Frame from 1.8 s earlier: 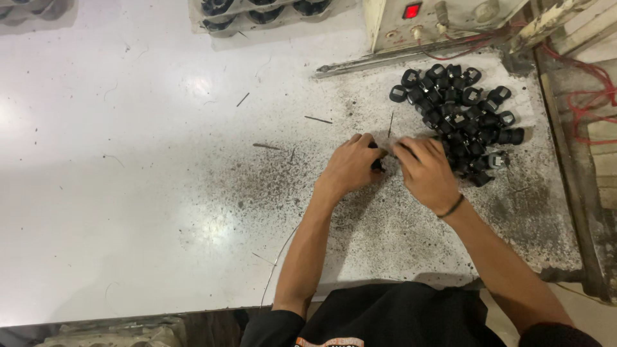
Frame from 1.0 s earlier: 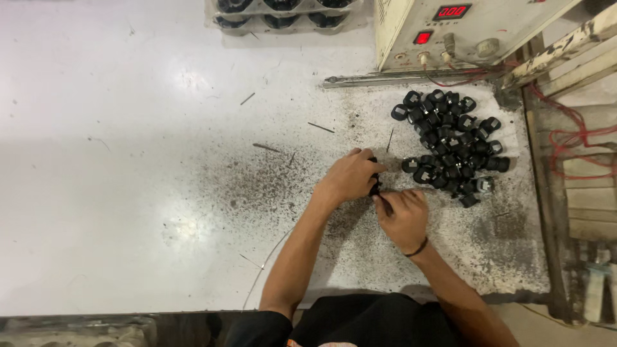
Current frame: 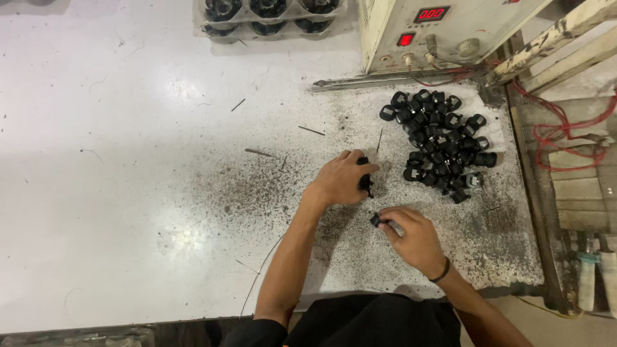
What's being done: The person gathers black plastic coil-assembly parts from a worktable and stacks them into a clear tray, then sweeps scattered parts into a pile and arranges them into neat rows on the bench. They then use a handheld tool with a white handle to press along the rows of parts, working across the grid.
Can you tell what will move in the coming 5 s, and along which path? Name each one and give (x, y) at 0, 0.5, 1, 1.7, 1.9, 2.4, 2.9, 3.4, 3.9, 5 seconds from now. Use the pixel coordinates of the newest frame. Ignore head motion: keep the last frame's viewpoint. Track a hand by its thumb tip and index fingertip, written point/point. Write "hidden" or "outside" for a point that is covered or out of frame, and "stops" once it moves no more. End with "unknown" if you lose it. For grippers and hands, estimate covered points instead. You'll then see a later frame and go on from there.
black plastic coil bobbin: (377, 221) (368, 202) hidden hidden hidden hidden hidden (367, 195) stops
black plastic coil bobbin: (412, 173) (412, 173) (404, 182) (388, 199) (377, 224) (367, 209) hidden hidden hidden (369, 208)
black plastic coil bobbin: hidden hidden hidden (424, 194) (424, 194) (421, 194) (395, 211) (378, 235) (367, 226) hidden
left hand: (362, 196)/(378, 169) (365, 200)/(382, 163) (367, 213)/(375, 169) (363, 207)/(378, 163) (363, 207)/(378, 165) (368, 217)/(383, 156) (365, 222)/(385, 160) (363, 220)/(364, 212) (361, 219)/(363, 213) (349, 230)/(354, 225)
right hand: (380, 221)/(381, 215) (381, 188)/(383, 186) (401, 195)/(395, 178) (395, 217)/(385, 197) (384, 228)/(381, 212) (399, 205)/(399, 197) (397, 220)/(396, 211) (385, 239)/(384, 231) (377, 218)/(381, 217) (358, 244)/(363, 243)

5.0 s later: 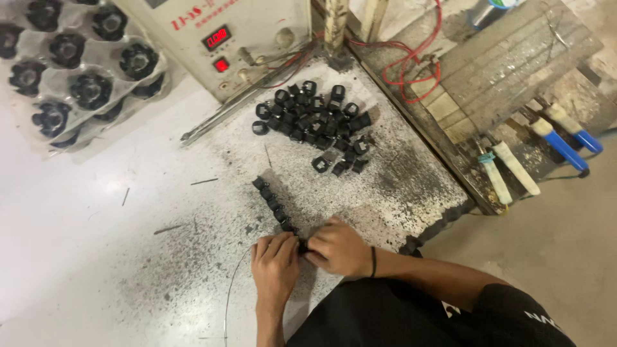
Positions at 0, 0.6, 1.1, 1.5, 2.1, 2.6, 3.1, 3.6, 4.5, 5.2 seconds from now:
black plastic coil bobbin: hidden hidden (332, 204) (303, 250) stops
black plastic coil bobbin: hidden (211, 269) (211, 269) (248, 240) (313, 190) hidden hidden hidden hidden hidden
left hand: (293, 244)/(293, 238) (314, 250)/(313, 240) (315, 245)/(310, 236) (281, 219)/(276, 199) (330, 190)/(313, 164) (292, 162)/(279, 145) (286, 177)/(273, 157) (283, 172)/(275, 155) (268, 175)/(262, 160) (268, 164)/(265, 151)
right hand: (309, 250)/(314, 246) (345, 183)/(335, 170) (340, 200)/(338, 186) (307, 205)/(298, 189) (317, 147)/(305, 158) (312, 169)/(309, 151) (301, 210)/(299, 177) (303, 201)/(303, 167) (305, 167)/(300, 161) (315, 158)/(306, 144)

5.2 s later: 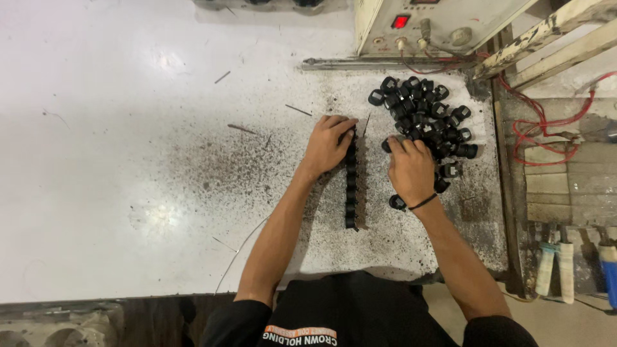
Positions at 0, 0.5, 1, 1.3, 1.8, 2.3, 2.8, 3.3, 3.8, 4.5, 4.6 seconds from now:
black plastic coil bobbin: (389, 146) (370, 119) (346, 117) (347, 114) hidden hidden hidden hidden hidden hidden hidden
black plastic coil bobbin: (376, 97) (376, 97) (373, 97) (373, 107) (360, 119) stops
black plastic coil bobbin: hidden hidden hidden hidden hidden (381, 154) (367, 131) (364, 133) hidden hidden hidden
black plastic coil bobbin: hidden hidden hidden hidden hidden hidden hidden (384, 143) (362, 150) hidden hidden
black plastic coil bobbin: hidden hidden hidden hidden hidden hidden hidden hidden (397, 131) (362, 151) (363, 150)
left hand: (349, 133)/(354, 121) (348, 126)/(351, 112) (346, 116)/(348, 102) (350, 113)/(353, 99) (345, 120)/(351, 107) (352, 119)/(356, 105) (359, 122)/(368, 113) (361, 137)/(375, 119) (363, 141)/(377, 122) (360, 138)/(374, 125) (360, 139)/(373, 127)
right hand: (389, 155)/(391, 138) (374, 126)/(375, 113) (373, 105)/(372, 81) (371, 114)/(374, 100) (369, 113)/(375, 107) (376, 151)/(381, 131) (365, 141)/(372, 141) (378, 149)/(387, 138) (380, 148)/(384, 139) (367, 158)/(371, 157) (366, 158)/(372, 158)

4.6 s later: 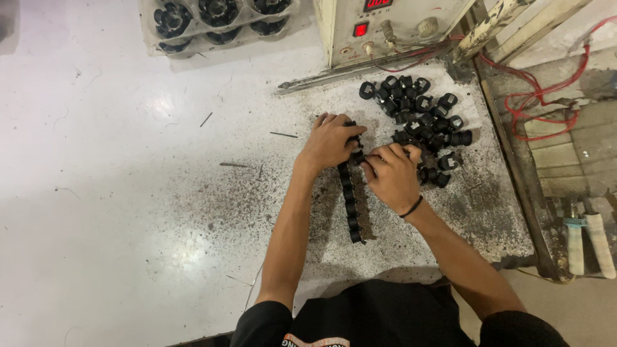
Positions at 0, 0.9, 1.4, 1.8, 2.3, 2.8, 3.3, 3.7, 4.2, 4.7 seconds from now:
black plastic coil bobbin: (358, 157) (374, 172) (363, 167) stops
black plastic coil bobbin: hidden hidden hidden hidden hidden (379, 209) (366, 192) (386, 203) (369, 205) hidden
left hand: (354, 146)/(364, 131) (359, 161)/(368, 133) (360, 163)/(369, 129) (362, 177)/(369, 129) (363, 177)/(369, 126) (363, 191)/(374, 125) (362, 189)/(372, 126) (365, 188)/(365, 161) (362, 198)/(365, 193) (364, 209)/(367, 204)
right hand: (363, 164)/(368, 163) (381, 176)/(377, 168) (385, 150)/(388, 141) (376, 186)/(384, 188) (374, 193)/(380, 187) (384, 215)/(380, 201) (373, 195)/(376, 193) (391, 205)/(391, 199) (371, 213)/(378, 213) (405, 176)/(406, 174)

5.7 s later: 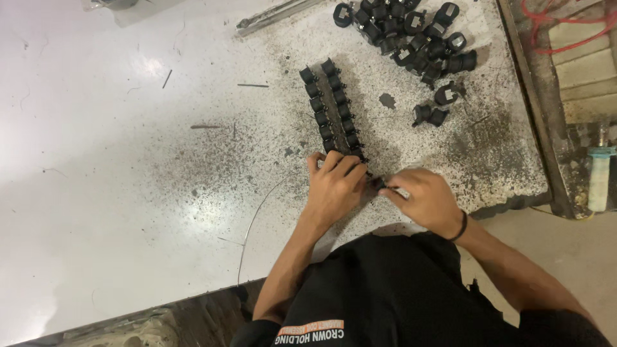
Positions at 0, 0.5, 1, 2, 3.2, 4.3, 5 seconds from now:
black plastic coil bobbin: hidden hidden hidden (349, 53) (353, 66) hidden hidden
black plastic coil bobbin: hidden hidden hidden hidden hidden (399, 54) (370, 114)
left hand: (360, 177)/(362, 170) (343, 99)/(346, 97) (326, 68)/(332, 50) (330, 63)/(335, 50) (354, 80)/(363, 55) (360, 94)/(367, 60) (365, 110)/(370, 56)
right hand: (380, 191)/(391, 184) (371, 192)/(376, 177) (376, 179)/(375, 168) (365, 20)/(360, 18) (382, 101)/(387, 96) (369, 103)/(379, 104) (372, 122)/(378, 119)

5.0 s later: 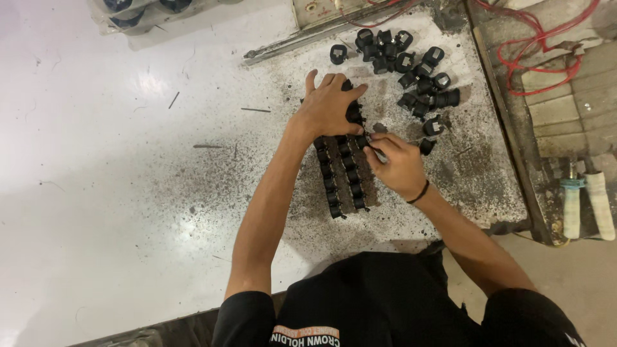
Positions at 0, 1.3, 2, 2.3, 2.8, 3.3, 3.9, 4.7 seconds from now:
black plastic coil bobbin: (427, 147) (427, 147) (427, 147) (407, 163) (375, 182) hidden hidden (371, 172)
black plastic coil bobbin: (434, 126) (434, 126) (434, 126) (434, 126) (434, 126) (415, 171) (375, 196) (374, 187)
black plastic coil bobbin: hidden hidden (439, 100) (439, 100) (439, 100) (439, 100) (408, 97) (370, 94)
left hand: (359, 137)/(364, 88) (364, 148)/(362, 104) (364, 161)/(366, 158) (369, 175)/(370, 168) (366, 175)/(368, 172) (371, 190)/(373, 185) (367, 188)/(370, 184) (341, 94)/(347, 79)
right hand: (366, 148)/(371, 145) (408, 131)/(400, 117) (392, 162)/(402, 157) (399, 161)/(410, 152) (378, 188)/(383, 183) (420, 180)/(416, 169) (435, 116)/(429, 96) (374, 102)/(378, 93)

